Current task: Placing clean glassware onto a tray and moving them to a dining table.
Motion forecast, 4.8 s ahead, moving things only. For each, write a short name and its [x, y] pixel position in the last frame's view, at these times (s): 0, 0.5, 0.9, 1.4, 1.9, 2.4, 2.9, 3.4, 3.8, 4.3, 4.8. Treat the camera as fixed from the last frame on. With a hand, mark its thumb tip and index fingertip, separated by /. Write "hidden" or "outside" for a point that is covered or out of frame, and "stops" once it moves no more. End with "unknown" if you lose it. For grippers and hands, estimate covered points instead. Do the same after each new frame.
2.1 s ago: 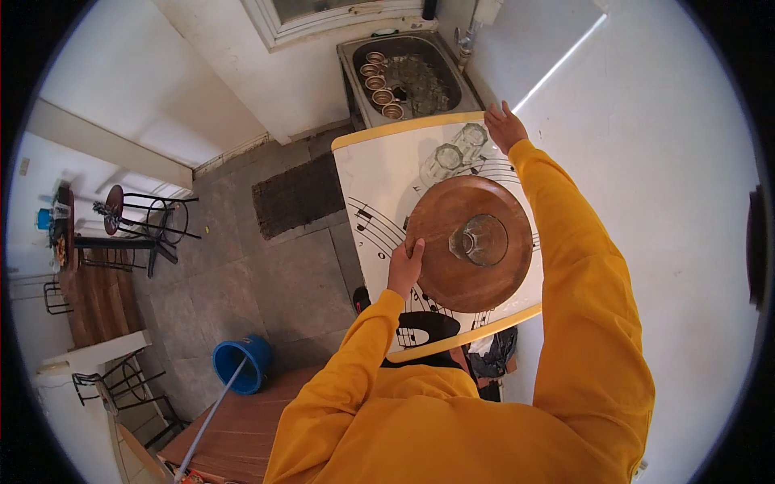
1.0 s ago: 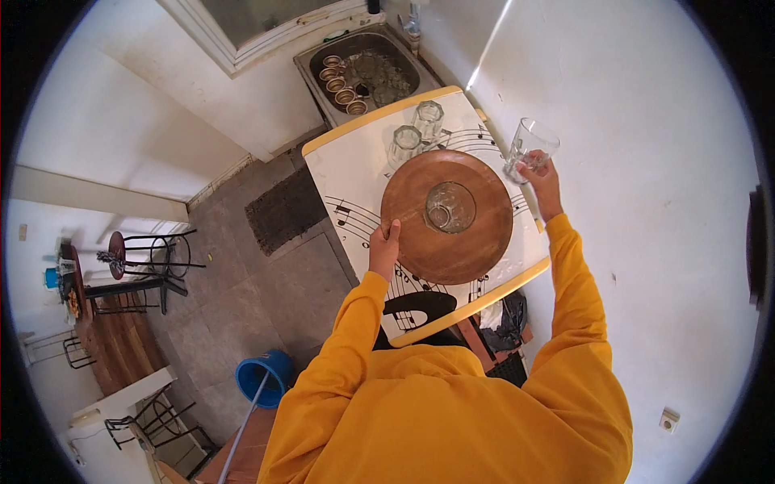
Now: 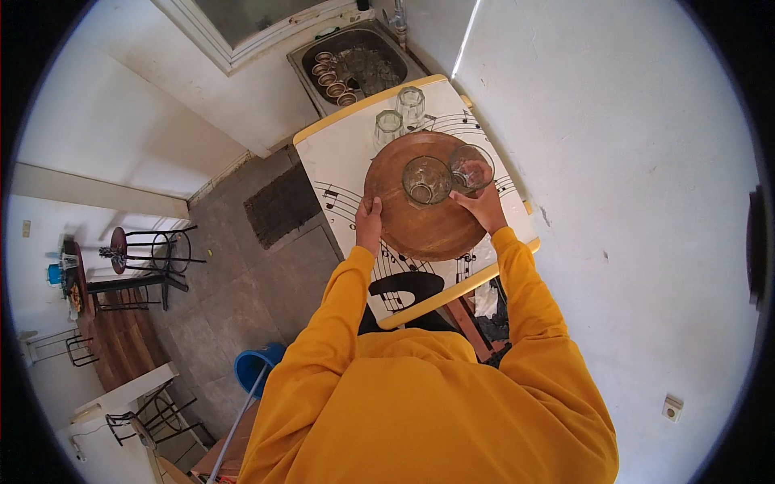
round wooden tray: [427, 196] [427, 195] [426, 197] [447, 221] [480, 298] [520, 376] [550, 443] [557, 481] outside outside outside
clear drinking glass: [425, 181] [423, 181] [423, 185] [448, 212] [497, 308] [545, 398] [569, 464] outside outside outside outside
clear drinking glass: [470, 171] [464, 168] [461, 172] [484, 200] [533, 314] [546, 405] [553, 460] outside outside outside outside
left hand: [376, 196]/[376, 190] [371, 193]/[375, 191] [369, 193]/[371, 192] [383, 207]/[387, 206] [434, 257]/[436, 251] [515, 329]/[513, 322] [564, 413]/[559, 401] [583, 459]/[579, 452] [587, 480]/[583, 477] outside outside
right hand: [452, 195]/[467, 164] [486, 171]/[486, 165] [483, 174]/[483, 172] [510, 206]/[512, 200] [546, 319]/[548, 313] [550, 413]/[551, 408] [552, 470]/[554, 466] outside outside outside outside

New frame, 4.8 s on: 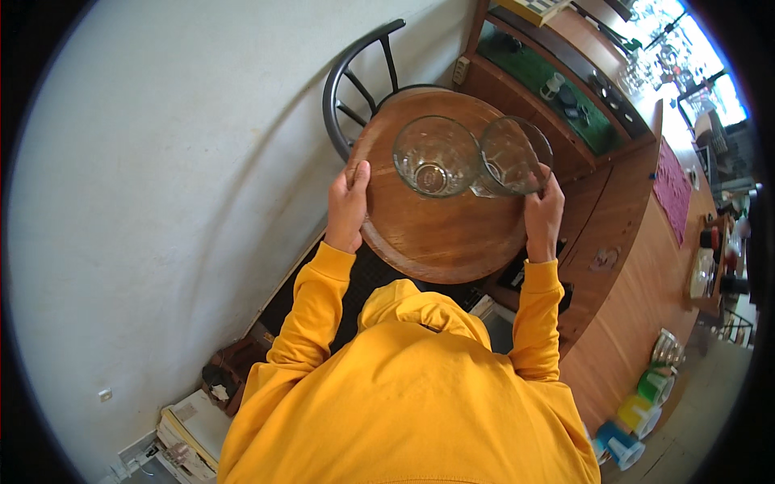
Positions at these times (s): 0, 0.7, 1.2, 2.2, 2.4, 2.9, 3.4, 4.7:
round wooden tray: [441, 186] [527, 107] [566, 92] [558, 84] [565, 78] [574, 74] [574, 77] [579, 80]
clear drinking glass: [435, 160] [515, 96] [552, 82] [550, 76] [553, 68] [557, 62] [557, 63] [567, 72]
clear drinking glass: [511, 159] [564, 104] [586, 86] [587, 76] [605, 69] [673, 94] [644, 111] [637, 102]
left hand: [363, 162]/[371, 162] [470, 80]/[466, 85] [519, 71]/[514, 79] [521, 61]/[515, 68] [531, 55]/[525, 62] [544, 48]/[538, 54] [549, 49]/[540, 55] [553, 56]/[544, 63]
right hand: [529, 173]/[529, 166] [581, 107]/[579, 102] [606, 95]/[605, 81] [586, 82]/[592, 63] [601, 73]/[610, 57] [672, 98]/[679, 90] [653, 114]/[656, 109] [642, 101]/[643, 93]

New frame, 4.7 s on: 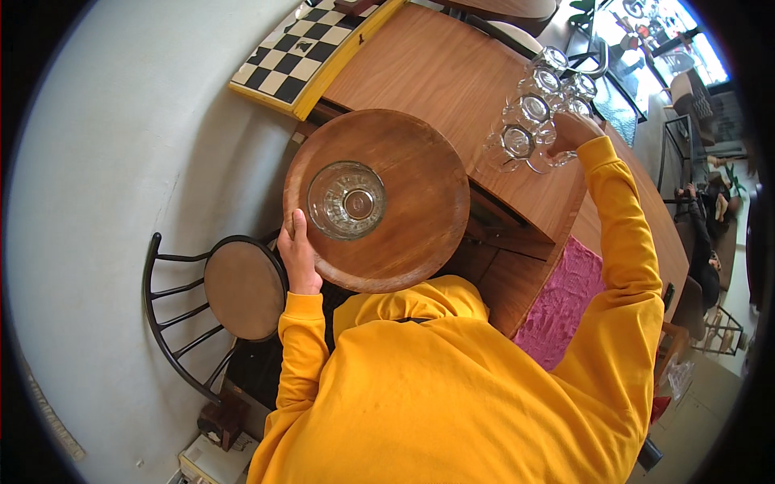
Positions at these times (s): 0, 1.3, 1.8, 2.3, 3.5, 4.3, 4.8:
round wooden tray: [377, 201] [368, 187] [371, 182] [369, 190] [358, 197] [248, 278] [242, 300]
clear drinking glass: [348, 201] [519, 175] [571, 203] [544, 190] [538, 182] hidden hidden
left hand: [296, 210]/[305, 205] [290, 201]/[296, 195] [291, 190]/[295, 187] [289, 200]/[295, 196] [281, 211]/[287, 205] [211, 307]/[224, 301] [217, 334]/[219, 325]
right hand: [554, 159]/[563, 134] [491, 217]/[514, 148] [576, 232]/[589, 191] [553, 210]/[567, 188] [544, 188]/[555, 167] [275, 212]/[280, 198] [236, 239]/[237, 226]

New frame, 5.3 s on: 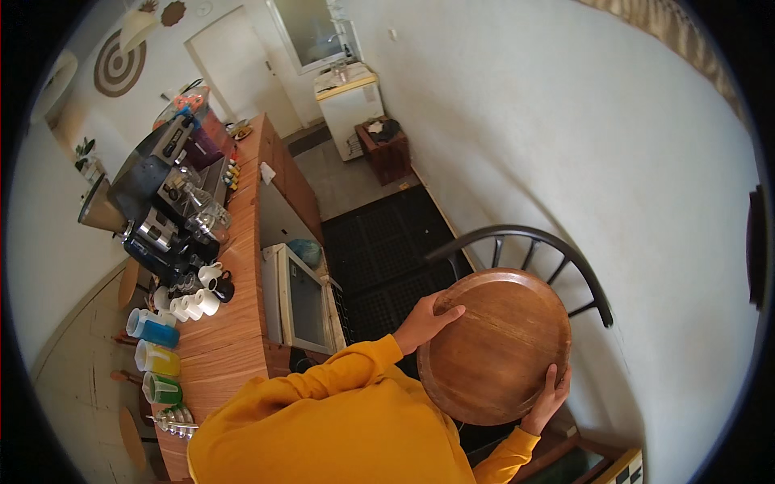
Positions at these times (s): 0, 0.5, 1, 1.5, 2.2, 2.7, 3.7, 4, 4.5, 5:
round wooden tray: [494, 347] [402, 215] [354, 176] [356, 126] [327, 104] [316, 98] [344, 84] stops
left hand: [464, 306]/[460, 295] [362, 202]/[368, 209] [321, 172]/[326, 180] [328, 124]/[329, 132] [306, 107]/[309, 115] [297, 99]/[299, 106] [330, 85]/[334, 90] stops
right hand: [557, 363]/[560, 352] [464, 199]/[470, 196] [396, 156]/[401, 158] [386, 111]/[390, 113] [348, 89]/[352, 91] [335, 86]/[338, 87] [358, 73]/[364, 73] [352, 68]/[357, 67] [339, 81]/[342, 79] [343, 79]/[347, 78]

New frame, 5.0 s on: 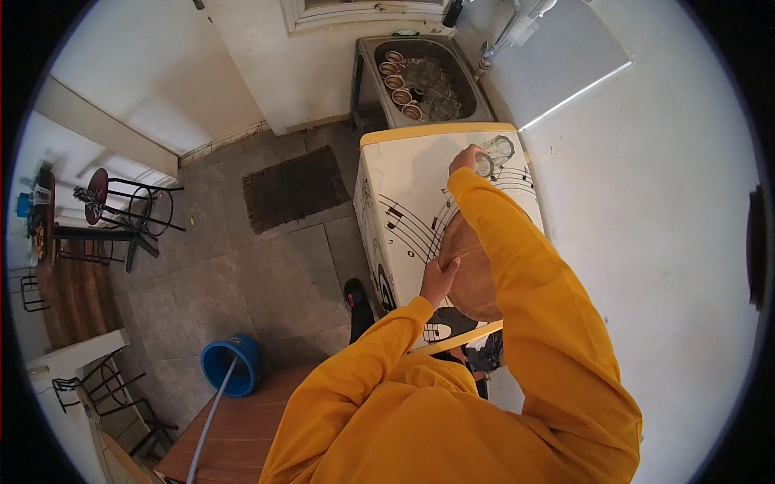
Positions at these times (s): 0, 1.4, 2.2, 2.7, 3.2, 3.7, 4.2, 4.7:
clear drinking glass: [480, 165] [501, 247] stops
clear drinking glass: [499, 150] [499, 150] [499, 150] [490, 147] [482, 146] [536, 225] [514, 242] [515, 243]
left hand: [459, 259]/[457, 260] [448, 254]/[443, 252] [451, 255]/[446, 254] [452, 256]/[448, 255] [449, 256]/[446, 255] [442, 252]/[438, 250] [434, 242]/[427, 241] [432, 241]/[426, 242]
right hand: [461, 171]/[468, 163] [473, 259]/[502, 232] [535, 230]/[554, 208] [475, 156]/[474, 147] [505, 161]/[504, 139] [518, 236]/[543, 216] [499, 258]/[524, 232] [527, 261]/[552, 243]

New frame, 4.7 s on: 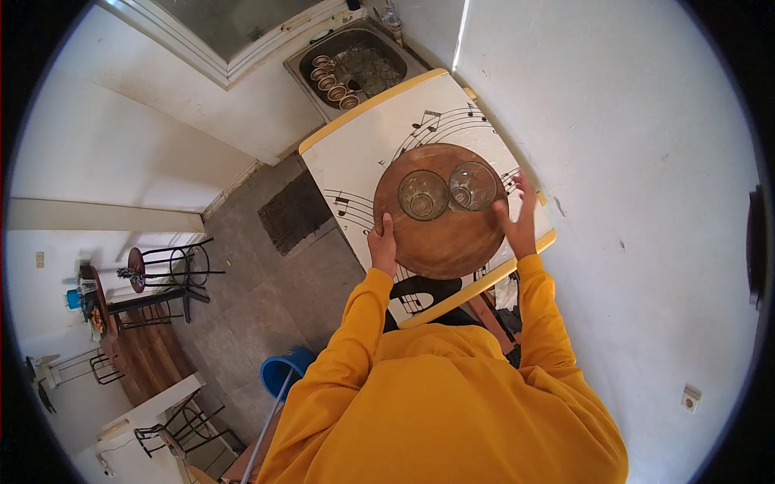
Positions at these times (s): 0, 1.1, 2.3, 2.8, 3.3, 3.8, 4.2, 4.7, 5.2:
round wooden tray: [441, 213] [461, 254] [556, 435] [572, 460] outside outside outside outside outside
clear drinking glass: [423, 196] [459, 236] [584, 457] [595, 476] outside outside outside outside outside
clear drinking glass: [471, 186] [514, 265] [563, 457] [568, 482] outside outside outside outside outside
left hand: [387, 213]/[392, 215] [413, 217]/[419, 217] [571, 405]/[563, 390] [592, 435]/[585, 428] [595, 467]/[592, 460] outside outside outside outside
right hand: [492, 202]/[518, 172] [532, 281]/[530, 282] [562, 462]/[560, 462] outside outside outside outside outside outside

